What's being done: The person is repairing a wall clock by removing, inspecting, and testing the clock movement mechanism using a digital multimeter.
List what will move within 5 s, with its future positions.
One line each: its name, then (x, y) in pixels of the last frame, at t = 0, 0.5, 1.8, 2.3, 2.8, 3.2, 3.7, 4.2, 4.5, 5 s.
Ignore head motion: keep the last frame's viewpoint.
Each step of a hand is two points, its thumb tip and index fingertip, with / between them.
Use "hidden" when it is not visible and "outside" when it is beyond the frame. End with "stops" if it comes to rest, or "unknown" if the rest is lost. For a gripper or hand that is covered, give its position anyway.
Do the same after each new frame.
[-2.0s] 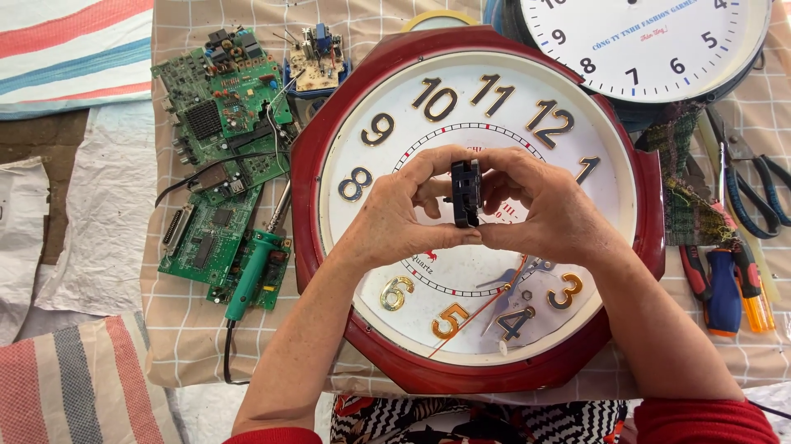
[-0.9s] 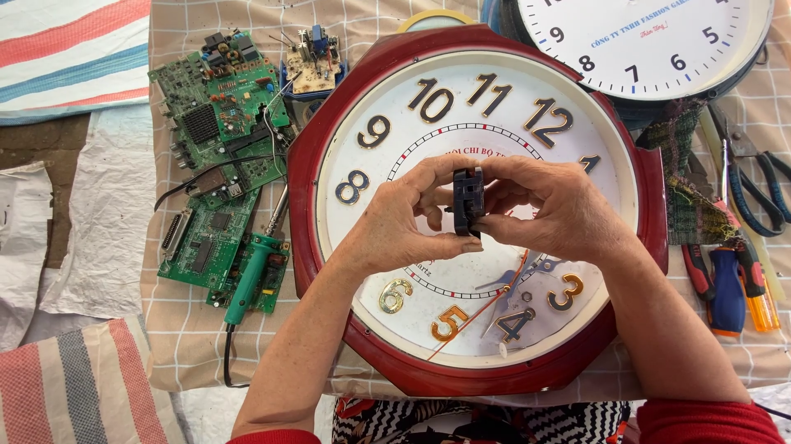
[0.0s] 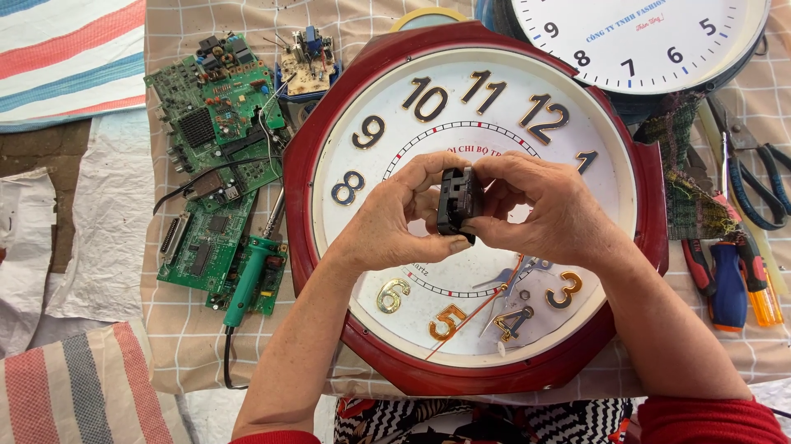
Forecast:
black clock movement mechanism: (457, 202) (449, 197) (442, 189) (447, 186) (457, 179) (462, 180) (464, 163) (452, 173) stops
left hand: (465, 249)/(468, 166) (443, 241)/(448, 155) (425, 221)/(441, 141) (429, 225)/(443, 135) (437, 212)/(442, 132) (444, 213)/(446, 130) (440, 189)/(441, 146) (444, 206)/(443, 161) (443, 211)/(446, 160) (445, 204)/(444, 155)
right hand: (472, 226)/(470, 175) (492, 191)/(481, 169) (475, 222)/(473, 168) (485, 213)/(470, 155) (497, 190)/(487, 152) (493, 190)/(479, 150) (492, 179)/(494, 145) (475, 192)/(480, 159) (469, 197)/(474, 163) (475, 192)/(480, 160)

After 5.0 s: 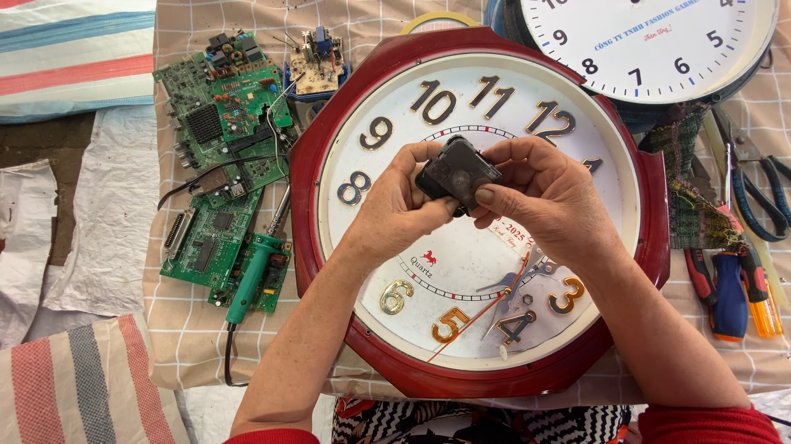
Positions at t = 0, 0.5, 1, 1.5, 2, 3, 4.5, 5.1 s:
black clock movement mechanism: (457, 175) (459, 175) (466, 179) (468, 176) (463, 178) (471, 176) (472, 184) (479, 192)
left hand: (451, 205)/(451, 156) (438, 195)/(448, 147) (445, 196)/(446, 154) (448, 188)/(441, 154) (454, 199)/(438, 157) (466, 212)/(459, 150) (476, 225)/(461, 162) (479, 234)/(472, 173)
right hand: (481, 194)/(486, 162) (479, 196)/(482, 162) (514, 171)/(477, 165) (503, 189)/(486, 162) (486, 206)/(474, 158) (470, 228)/(478, 143) (470, 231)/(472, 137) (469, 236)/(475, 151)

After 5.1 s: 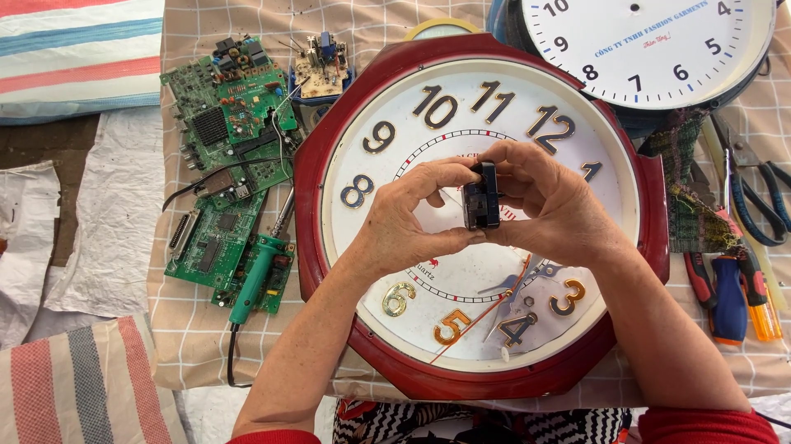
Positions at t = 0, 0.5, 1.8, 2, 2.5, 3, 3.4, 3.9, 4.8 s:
black clock movement mechanism: (482, 195) (480, 197) (488, 191) (480, 194) (469, 204) (472, 195) (477, 197) (473, 196) (481, 247)
left hand: (483, 236)/(476, 177) (487, 236)/(479, 179) (487, 247)/(463, 145) (476, 220)/(463, 159) (472, 215)/(462, 163) (473, 218)/(463, 161) (478, 219)/(460, 171) (474, 218)/(460, 171) (481, 267)/(473, 216)
right hand: (472, 239)/(479, 155) (469, 237)/(482, 158) (499, 239)/(492, 144) (483, 247)/(476, 147) (474, 243)/(462, 168) (474, 246)/(469, 162) (479, 247)/(477, 164) (468, 242)/(475, 157) (507, 263)/(497, 211)

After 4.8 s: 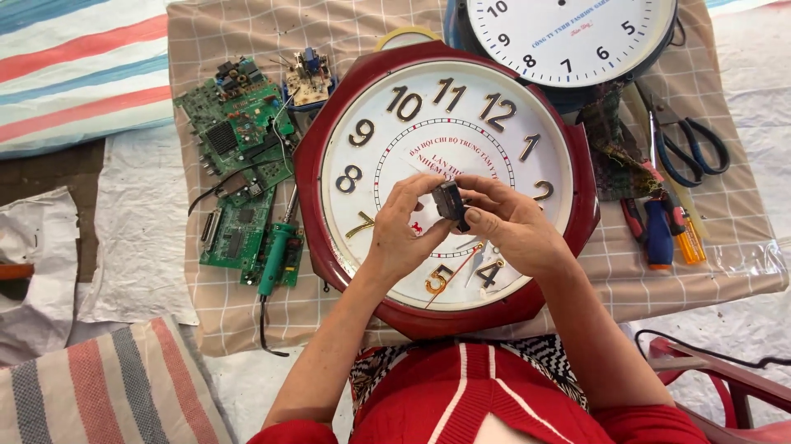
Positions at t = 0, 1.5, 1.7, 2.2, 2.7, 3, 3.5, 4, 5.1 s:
black clock movement mechanism: (450, 203) (454, 181) (458, 179) (454, 180) (458, 181) (458, 177) (455, 189) (451, 190) (473, 191)
left hand: (452, 220)/(440, 179) (458, 201)/(447, 160) (458, 204)/(447, 156) (456, 199)/(444, 158) (460, 201)/(444, 160) (458, 203)/(440, 156) (461, 207)/(446, 165) (458, 206)/(439, 168) (476, 222)/(458, 161)
right hand: (469, 212)/(461, 176) (462, 204)/(461, 163) (465, 205)/(465, 161) (460, 216)/(462, 163) (465, 219)/(468, 163) (468, 211)/(468, 161) (472, 215)/(466, 173) (470, 204)/(466, 176) (490, 174)/(464, 172)

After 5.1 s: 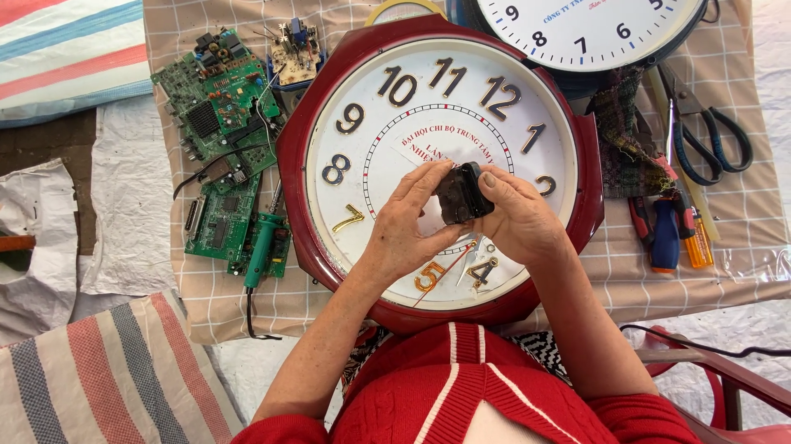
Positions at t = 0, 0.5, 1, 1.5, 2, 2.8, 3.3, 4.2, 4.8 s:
black clock movement mechanism: (465, 192) (459, 186) (459, 196) (417, 177) (423, 194) stops
black multimeter with red and black leads: hidden hidden hidden hidden outside outside outside outside (706, 5)
round white clock with blue FGL logo: (581, 2) (581, 2) (581, 2) (581, 2) (581, 2) outside outside stops
left hand: (466, 226)/(449, 161) (458, 220)/(438, 165) (458, 224)/(448, 180) (417, 188)/(402, 166) (417, 210)/(406, 180) (420, 210)/(406, 183) (419, 207)/(410, 180) (418, 209)/(409, 182) (428, 210)/(414, 182)
right hand: (485, 174)/(457, 170) (492, 171)/(458, 172) (474, 187)/(463, 167) (565, 151)/(560, 145) (694, 31)/(695, 46) (634, 15)/(641, 23) (668, 16)/outside outside (740, 30)/(769, 2)

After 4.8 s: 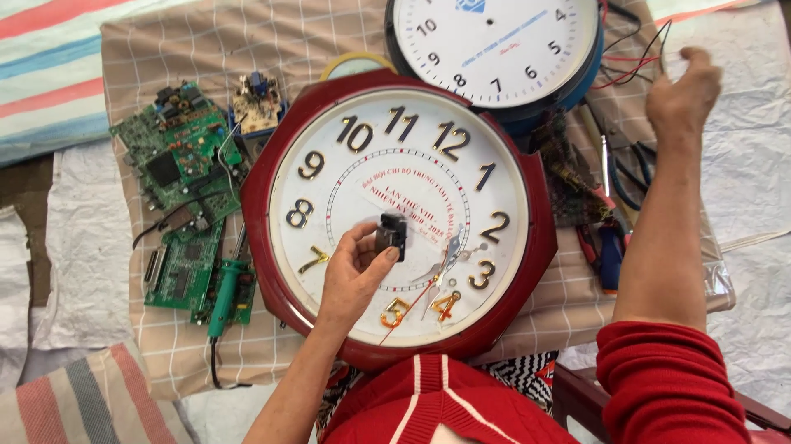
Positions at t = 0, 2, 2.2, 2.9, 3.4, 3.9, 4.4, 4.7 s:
black multimeter with red and black leads: (624, 55) (624, 55) (624, 55) (588, 68) (573, 73) (585, 71) (592, 71) (597, 81)
round white clock with blue FGL logo: (489, 21) (489, 21) (489, 21) (489, 21) (476, 42) (478, 30) (484, 21) (482, 29)
left hand: (393, 254)/(379, 226) (376, 271)/(386, 245) (330, 226)/(330, 206) (372, 150)/(368, 131) (566, 111)/(580, 60) (566, 118)/(590, 54) (576, 103)/(606, 40) (566, 117)/(596, 55)
right hand: (658, 77)/(678, 54) outside unknown

